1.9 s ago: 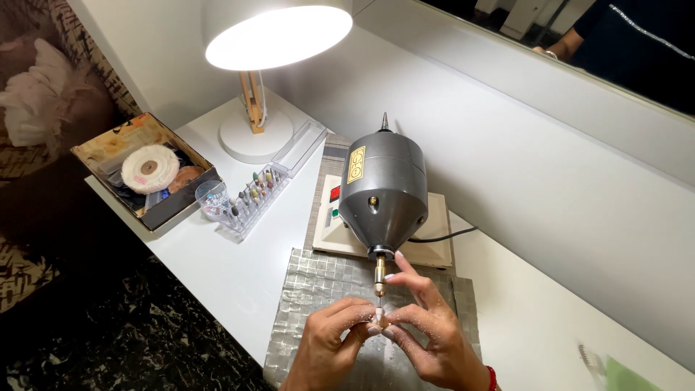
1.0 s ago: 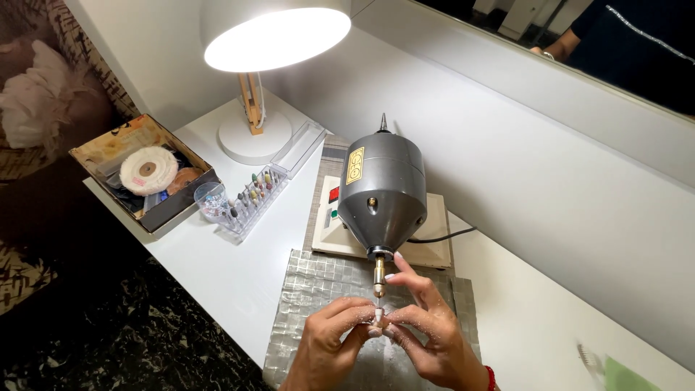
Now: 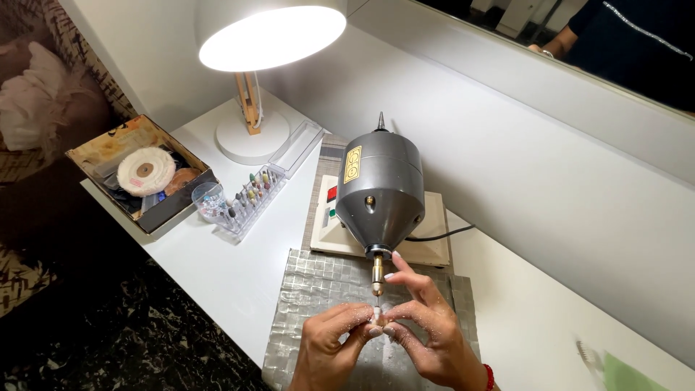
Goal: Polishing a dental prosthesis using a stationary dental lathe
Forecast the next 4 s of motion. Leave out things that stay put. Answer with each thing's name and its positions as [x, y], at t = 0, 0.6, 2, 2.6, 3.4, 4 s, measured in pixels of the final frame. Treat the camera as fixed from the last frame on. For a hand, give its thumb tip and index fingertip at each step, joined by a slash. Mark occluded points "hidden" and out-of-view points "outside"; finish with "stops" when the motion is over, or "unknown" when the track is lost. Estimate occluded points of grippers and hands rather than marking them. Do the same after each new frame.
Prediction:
left hand: [380, 324]/[381, 315] [372, 326]/[374, 316] [370, 329]/[370, 312] [373, 328]/[374, 316] [374, 328]/[374, 320] [363, 329]/[367, 313]

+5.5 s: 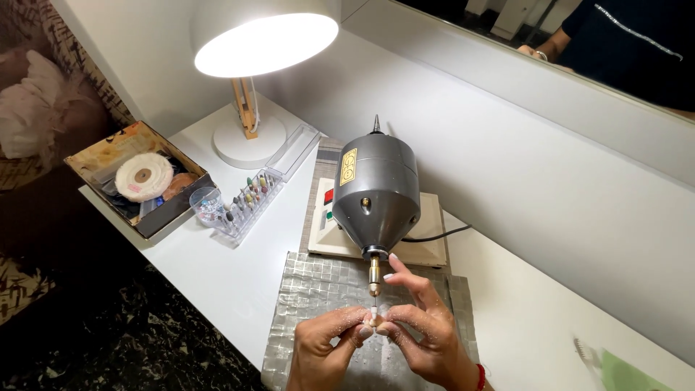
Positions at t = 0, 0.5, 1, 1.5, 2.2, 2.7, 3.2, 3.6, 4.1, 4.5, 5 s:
left hand: [371, 326]/[372, 321] [377, 323]/[382, 321] [370, 326]/[371, 316] [364, 331]/[364, 313] [364, 326]/[356, 300] [362, 329]/[360, 311] [368, 336]/[362, 306] [372, 331]/[373, 301] [355, 313]/[366, 311] [361, 316]/[371, 314] [365, 318]/[372, 307]
right hand: [384, 323]/[386, 325] [389, 324]/[391, 327] [382, 320]/[382, 324] [374, 325]/[387, 318] [364, 319]/[363, 311] [373, 317]/[363, 301] [387, 313]/[371, 300] [380, 316]/[376, 310] [382, 326]/[380, 314] [386, 319]/[386, 309] [388, 315]/[389, 310]

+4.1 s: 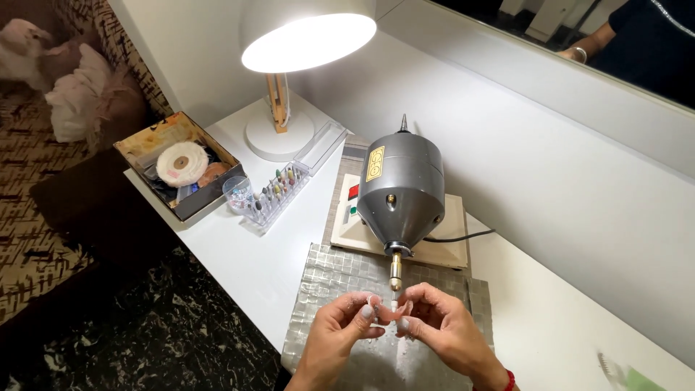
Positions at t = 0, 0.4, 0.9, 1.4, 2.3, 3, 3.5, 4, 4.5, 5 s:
left hand: [374, 305]/[384, 305] [380, 308]/[389, 308] [382, 311]/[390, 302] [382, 308]/[391, 305] [384, 309]/[392, 303] stops
right hand: [398, 320]/[397, 309] [404, 313]/[404, 304] [406, 309]/[407, 305] stops

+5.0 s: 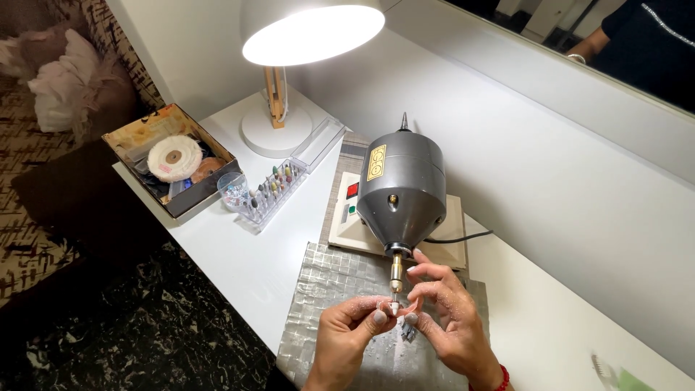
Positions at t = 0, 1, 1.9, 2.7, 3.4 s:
pink dental prosthesis: [399, 310] [399, 310] [390, 327] [389, 323] [387, 320]
right hand: [408, 311]/[408, 305] [409, 311]/[410, 306] [390, 319]/[406, 332] [392, 312]/[413, 261] [396, 309]/[407, 266]

